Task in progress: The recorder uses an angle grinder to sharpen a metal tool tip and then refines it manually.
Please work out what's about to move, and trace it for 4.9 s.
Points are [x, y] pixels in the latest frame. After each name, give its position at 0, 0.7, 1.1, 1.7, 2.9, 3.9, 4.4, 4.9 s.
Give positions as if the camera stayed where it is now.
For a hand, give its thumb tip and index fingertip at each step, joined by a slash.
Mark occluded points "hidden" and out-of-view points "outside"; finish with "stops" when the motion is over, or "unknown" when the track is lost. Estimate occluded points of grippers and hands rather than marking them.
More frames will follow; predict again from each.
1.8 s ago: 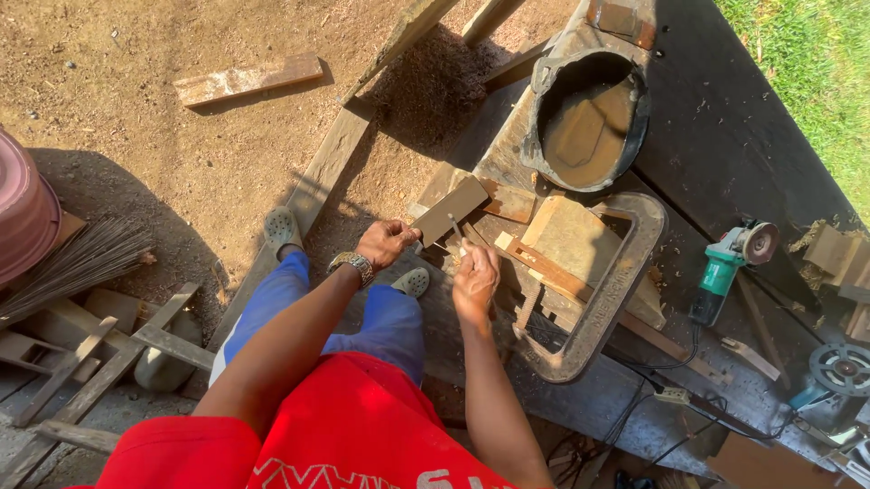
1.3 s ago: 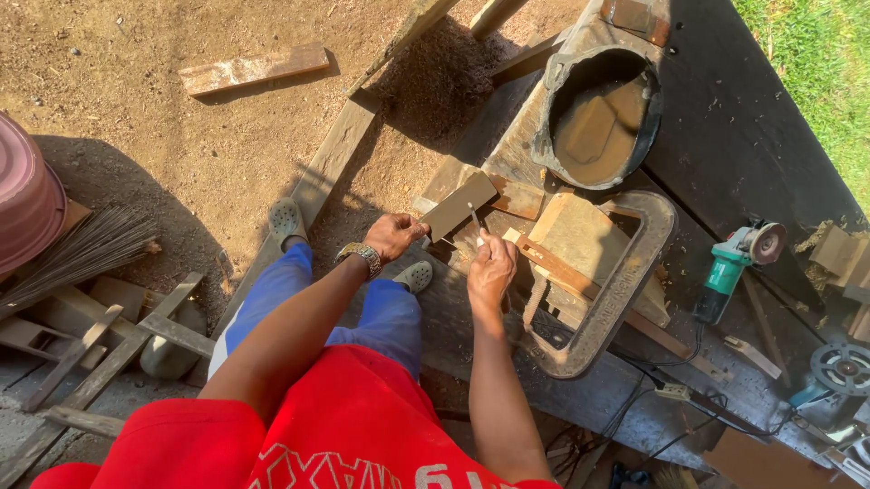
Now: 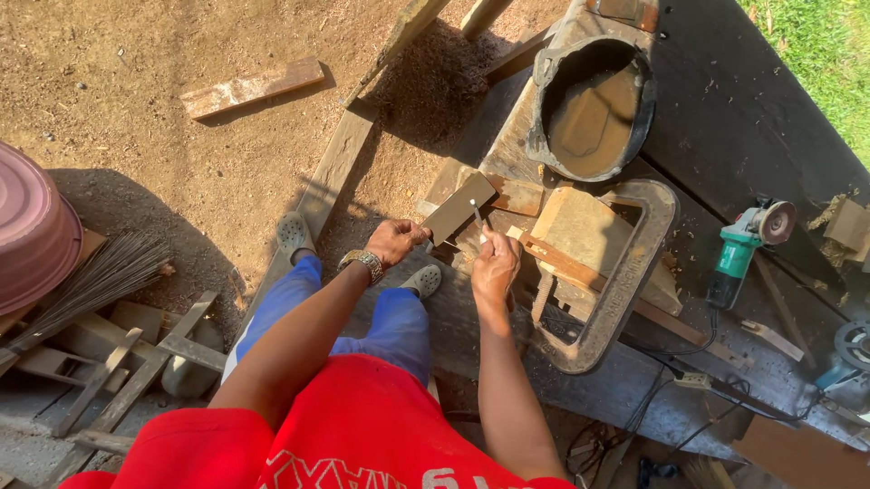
narrow chisel with red handle: [485, 232] [467, 253] [490, 274] [468, 286] [470, 258] [490, 243] [468, 268] [491, 242]
right hand: [491, 243]/[489, 231] [476, 258]/[472, 245] [504, 250]/[504, 241] [478, 263]/[473, 253] [474, 260]/[471, 250] [493, 253]/[487, 241] [473, 270]/[466, 261] [495, 253]/[488, 242]

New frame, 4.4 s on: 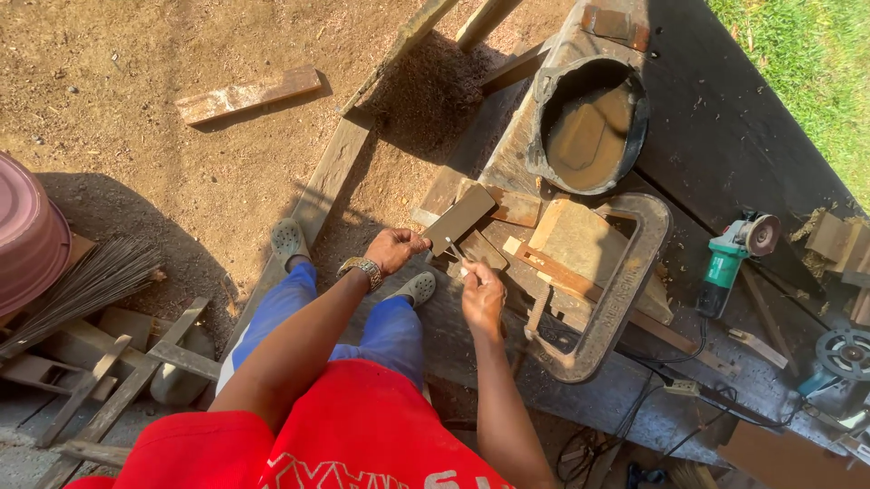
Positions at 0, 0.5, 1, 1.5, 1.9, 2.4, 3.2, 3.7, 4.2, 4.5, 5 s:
narrow chisel with red handle: [465, 268] [488, 241] [468, 266] [494, 242] [475, 261] [488, 256] [474, 264] [474, 318] [454, 329] [449, 330] [448, 334]
left hand: [430, 244]/[417, 254] [430, 241]/[417, 251] [433, 240]/[423, 249] [434, 241]/[422, 250] [431, 242]/[421, 252] [431, 245]/[419, 255] [429, 244]/[418, 253] [423, 244]/[422, 234] [448, 273]/[450, 264] [444, 270]/[443, 267] [434, 263]/[442, 263]
right hand: [471, 270]/[463, 261] [491, 252]/[485, 241] [476, 266]/[472, 256] [499, 253]/[493, 242] [483, 261]/[477, 259] [485, 268]/[478, 260] [481, 265]/[477, 256] [484, 296]/[478, 291] [460, 304]/[451, 297] [453, 304]/[444, 299] [451, 307]/[442, 301]

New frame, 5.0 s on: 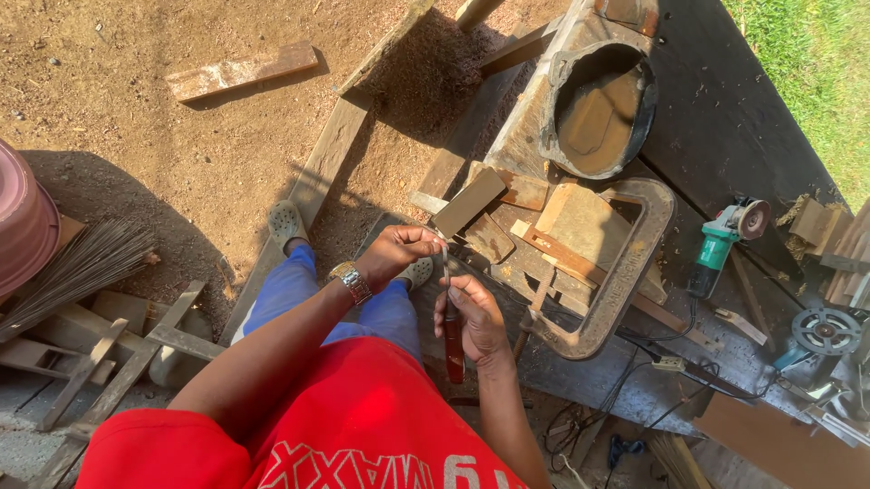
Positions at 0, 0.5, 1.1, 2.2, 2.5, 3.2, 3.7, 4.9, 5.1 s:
narrow chisel with red handle: [451, 315] [448, 316] [449, 316] [480, 249] [480, 249] [486, 254] [481, 309] [468, 295] [462, 288]
left hand: [435, 246]/[443, 246] [436, 253]/[441, 250] [439, 255]/[443, 249] [424, 272]/[437, 238] [424, 272]/[435, 237] [423, 274]/[434, 239] [477, 249]/[486, 223] [465, 250]/[469, 243] [463, 254]/[469, 252]
right hand: [454, 288]/[445, 283] [451, 288]/[442, 283] [452, 291]/[447, 284] [484, 251]/[483, 244] [484, 255]/[480, 245] [488, 259]/[485, 246] [490, 282]/[483, 278] [473, 280]/[472, 278] [471, 283]/[469, 280]

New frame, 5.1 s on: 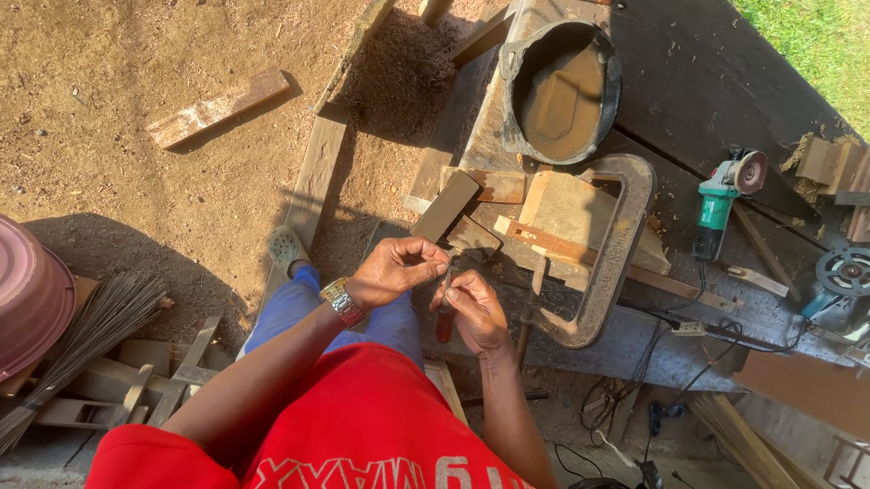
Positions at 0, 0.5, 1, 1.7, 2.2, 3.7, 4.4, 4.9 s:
narrow chisel with red handle: [446, 299] [448, 283] [446, 298] [435, 304] [445, 304] [455, 304] [449, 312] [471, 260]
left hand: [439, 268]/[445, 264] [430, 267]/[442, 268] [447, 278]/[453, 275] [448, 276]/[451, 280] [444, 280]/[451, 275] [446, 273]/[450, 269] [436, 265]/[439, 267] [416, 253]/[411, 237]
right hand: [453, 292]/[452, 290] [455, 291]/[456, 288] [456, 294]/[450, 288] [447, 296]/[437, 288] [449, 295]/[447, 289] [454, 301]/[454, 292] [453, 301]/[447, 287] [470, 240]/[473, 216]

